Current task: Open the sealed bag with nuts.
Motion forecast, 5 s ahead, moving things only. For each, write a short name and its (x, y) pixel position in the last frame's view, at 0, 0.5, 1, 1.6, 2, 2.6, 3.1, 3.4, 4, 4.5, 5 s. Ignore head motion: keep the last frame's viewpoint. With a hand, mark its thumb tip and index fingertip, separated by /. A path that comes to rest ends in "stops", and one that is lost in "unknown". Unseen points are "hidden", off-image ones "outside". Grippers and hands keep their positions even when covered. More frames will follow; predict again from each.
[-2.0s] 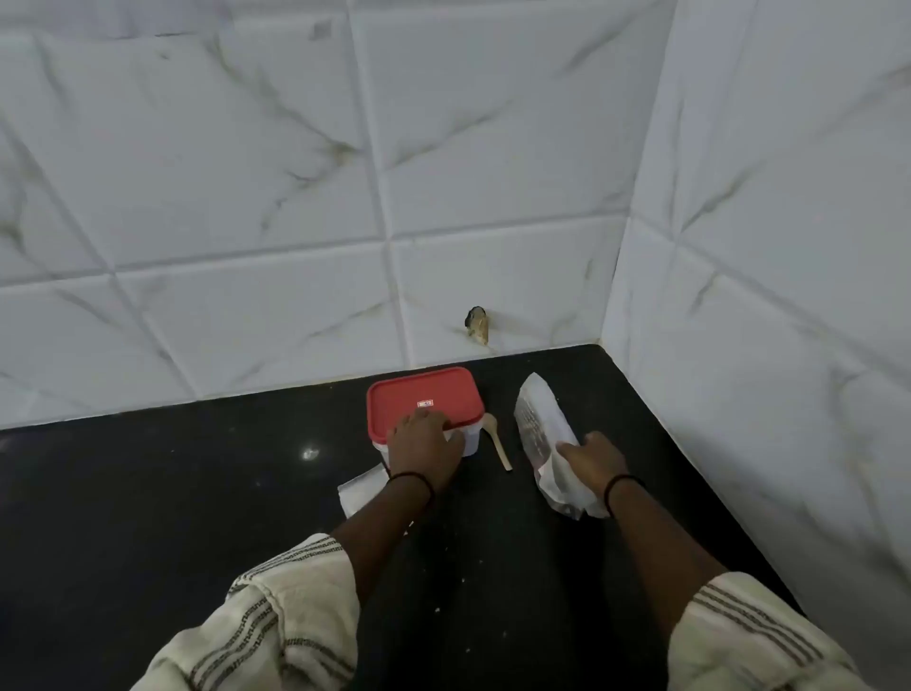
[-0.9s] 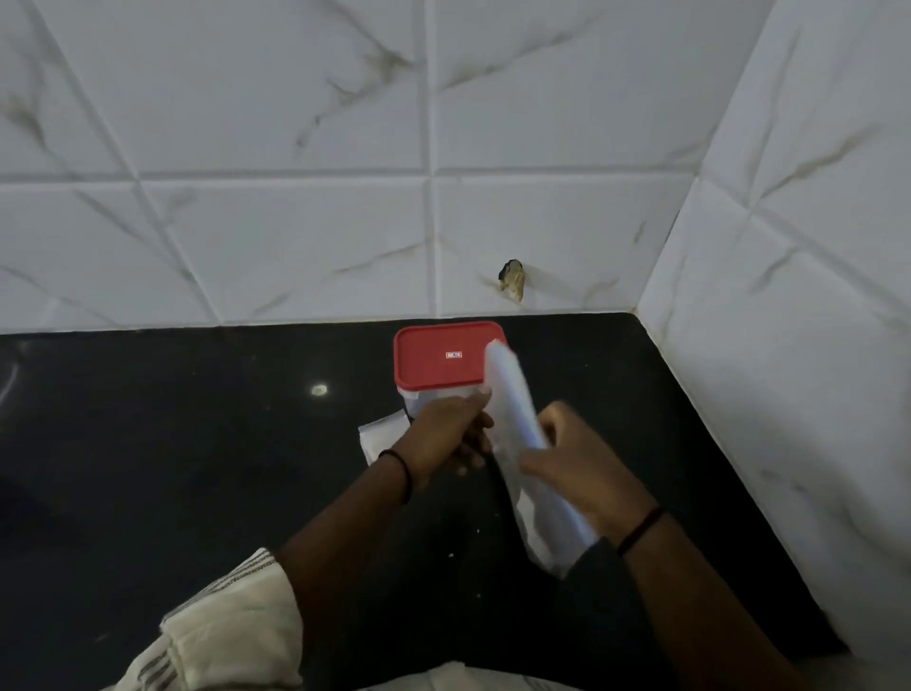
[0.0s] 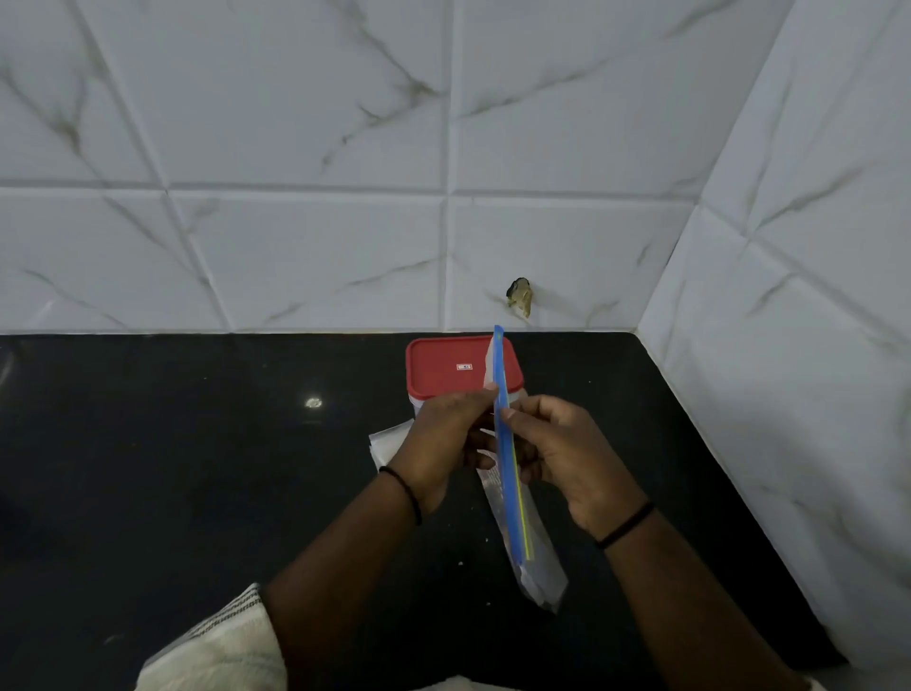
clear zip bag of nuts with blue seal: (512, 477) (492, 474) (488, 493) (513, 479) (518, 475) (517, 453) (518, 446) (519, 454) (521, 452) (530, 452) (542, 446)
left hand: (492, 386)/(512, 408) (528, 438)/(540, 405) (532, 456)/(552, 422) (513, 389)/(519, 402) (541, 384)/(533, 376) (472, 390)/(457, 405) (441, 380)/(452, 381) (455, 372)/(458, 380) (468, 343)/(455, 372) (533, 425)/(537, 435) (490, 392)/(508, 389)
right hand: (502, 409)/(497, 418) (537, 385)/(536, 413) (591, 373)/(597, 366) (604, 378)/(601, 370) (618, 379)/(628, 395) (559, 383)/(570, 397) (626, 401)/(610, 411) (616, 412)/(619, 441) (559, 382)/(572, 411) (537, 410)/(545, 407) (586, 371)/(580, 404)

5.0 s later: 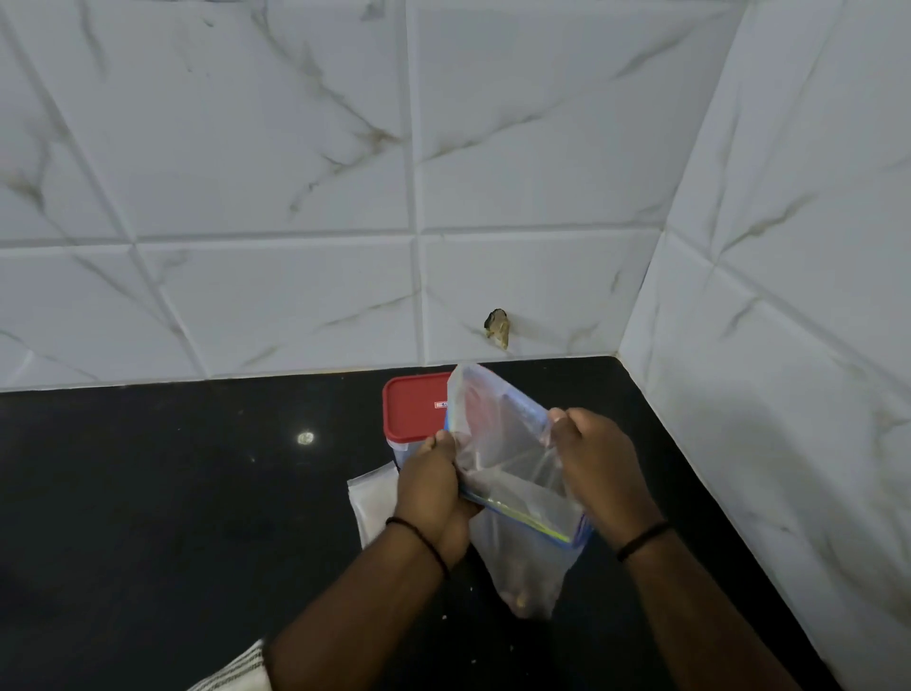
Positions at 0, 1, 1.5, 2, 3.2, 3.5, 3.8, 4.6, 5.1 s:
clear zip bag of nuts with blue seal: (515, 492) (502, 507) (492, 483) (499, 485) (505, 463) (499, 467) (499, 473) (505, 489) (500, 498)
left hand: (460, 437)/(478, 434) (470, 411)/(463, 425) (455, 357)/(440, 381) (461, 490)/(448, 498) (432, 415)/(425, 434) (417, 386)/(417, 410) (436, 397)/(432, 417) (482, 440)/(486, 467) (480, 444)/(488, 437)
right hand: (556, 410)/(551, 445) (515, 436)/(514, 419) (553, 406)/(551, 424) (558, 416)/(552, 441) (580, 396)/(565, 419) (591, 388)/(575, 416) (600, 408)/(603, 439) (509, 404)/(511, 415) (511, 410)/(506, 444)

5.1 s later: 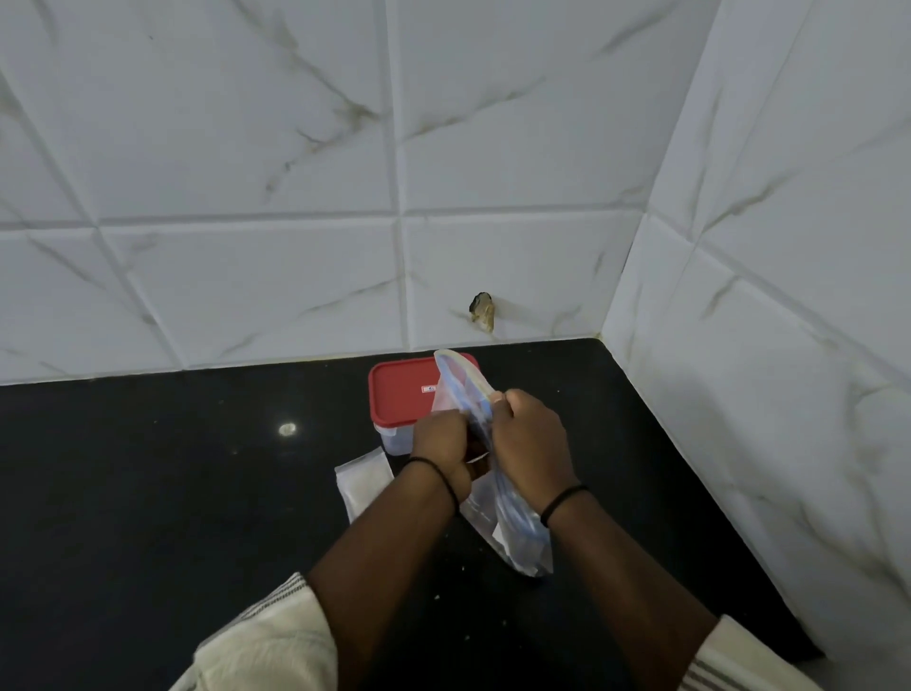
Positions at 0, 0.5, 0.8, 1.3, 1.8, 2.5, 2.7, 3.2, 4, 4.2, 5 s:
clear zip bag of nuts with blue seal: (491, 477) (498, 468) (494, 473) (498, 479) (494, 468) (494, 465) (487, 447) (491, 451) (483, 464) (490, 463) (492, 465)
left hand: (470, 425)/(477, 418) (416, 387)/(421, 410) (421, 377)/(446, 389) (458, 365)/(456, 389) (480, 448)/(445, 457) (474, 420)/(478, 421) (443, 409)/(461, 410) (425, 388)/(434, 389) (454, 349)/(460, 385) (450, 372)/(444, 411) (434, 419)/(459, 427)
right hand: (501, 390)/(497, 424) (559, 384)/(558, 401) (568, 404)/(550, 419) (501, 389)/(518, 404) (556, 375)/(564, 386) (508, 397)/(506, 428) (533, 400)/(512, 414) (585, 400)/(568, 420) (491, 408)/(497, 423) (512, 396)/(513, 413) (512, 396)/(501, 421)

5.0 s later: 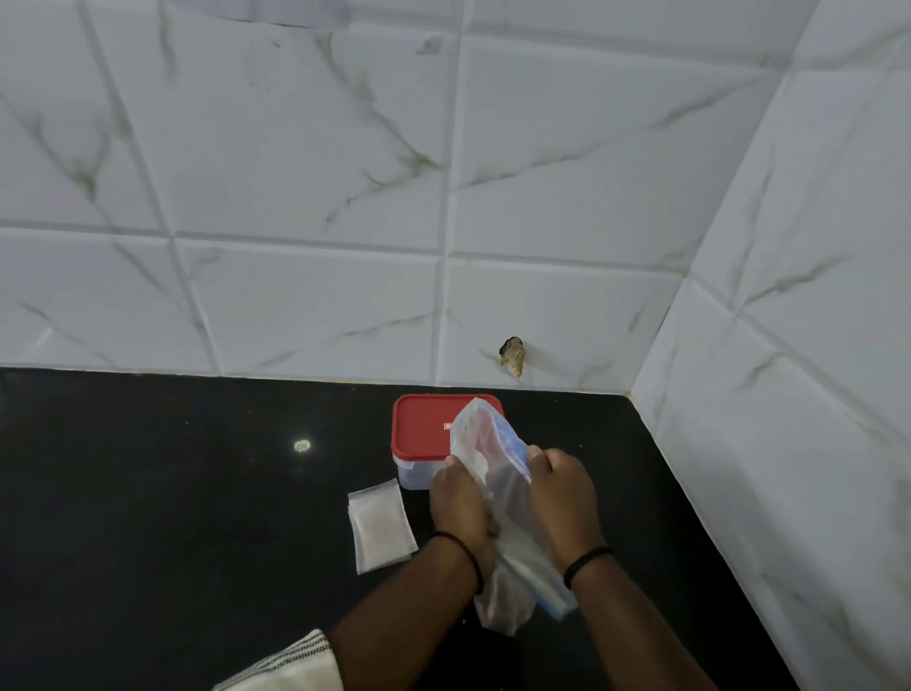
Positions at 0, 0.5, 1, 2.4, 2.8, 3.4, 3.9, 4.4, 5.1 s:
clear zip bag of nuts with blue seal: (507, 516) (516, 529) (500, 544) (508, 513) (510, 520) (488, 528) (519, 526) (530, 526) (514, 545)
left hand: (454, 460)/(478, 471) (470, 443)/(487, 460) (493, 429)/(493, 457) (456, 455)/(471, 464) (478, 451)/(480, 465) (460, 416)/(450, 439) (511, 471)/(515, 508) (472, 457)/(485, 461) (491, 466)/(499, 473)
right hand: (535, 447)/(522, 471) (597, 498)/(591, 511) (533, 470)/(535, 487) (580, 477)/(569, 488) (587, 474)/(590, 482) (486, 469)/(500, 489) (535, 463)/(525, 477) (600, 470)/(587, 482) (552, 477)/(552, 461)

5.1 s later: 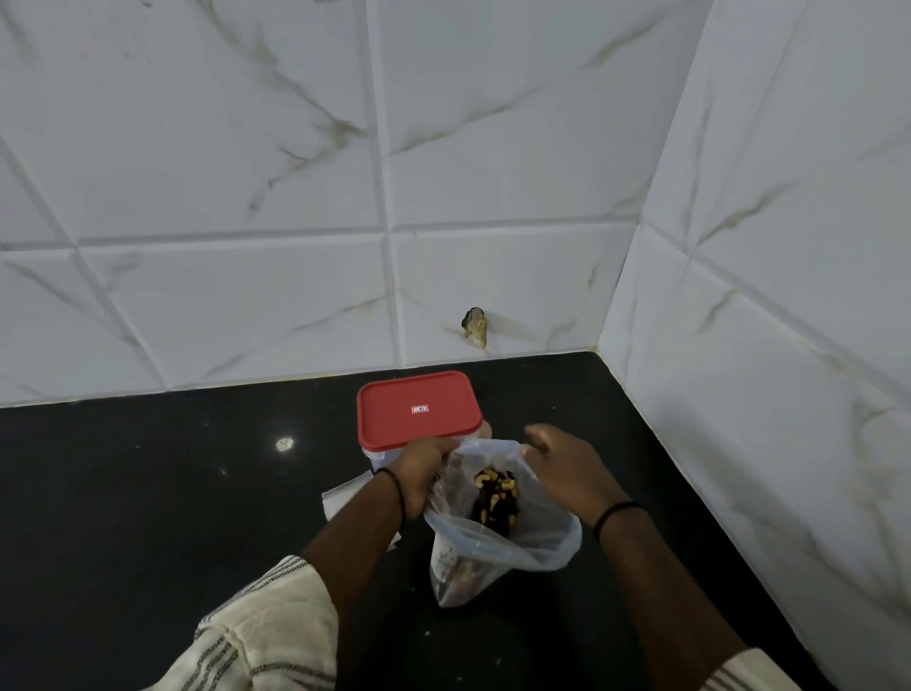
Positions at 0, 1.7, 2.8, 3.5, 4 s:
clear zip bag of nuts with blue seal: (494, 520) (479, 495) (490, 507) (505, 520) (505, 514)
left hand: (462, 445)/(471, 450) (401, 452)/(423, 458) (433, 415)/(429, 447) (468, 455)/(491, 472) (441, 440)/(458, 458)
right hand: (524, 447)/(524, 430) (539, 461)/(522, 471) (504, 450)/(505, 470) (496, 472)/(484, 491) (558, 485)/(547, 497)

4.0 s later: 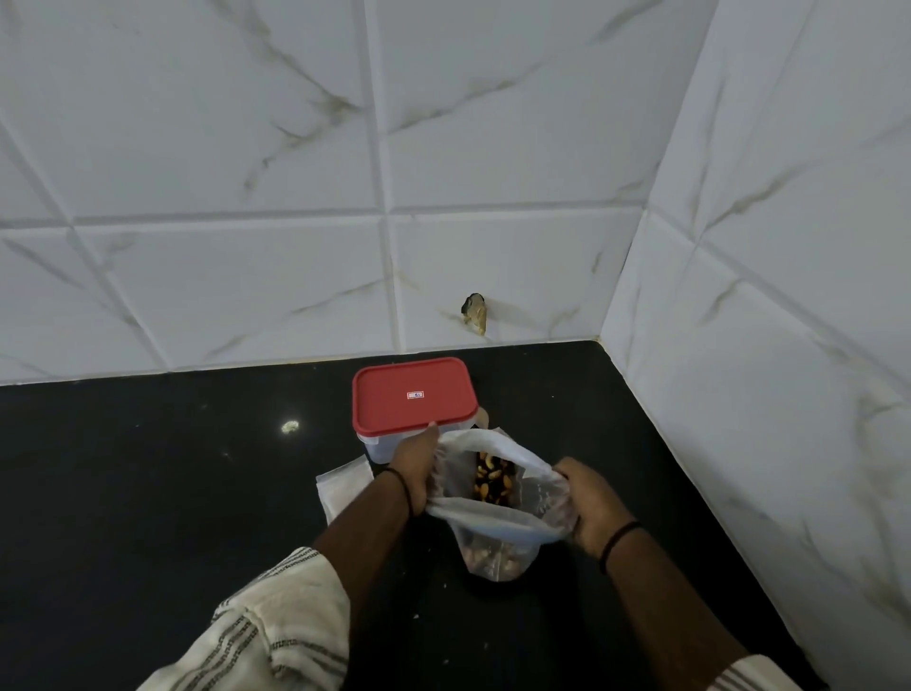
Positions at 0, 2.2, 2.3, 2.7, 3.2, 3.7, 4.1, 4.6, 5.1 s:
clear zip bag of nuts with blue seal: (497, 502) (487, 489) (491, 488) (492, 491) (472, 497) (507, 507) (498, 510) (476, 516) (468, 511)
left hand: (435, 427)/(452, 445) (422, 439)/(435, 453) (421, 437)/(425, 455) (439, 438)/(441, 452) (448, 413)/(459, 432) (488, 463)/(492, 476) (469, 456)/(494, 471) (436, 448)/(447, 462) (478, 420)/(473, 446)

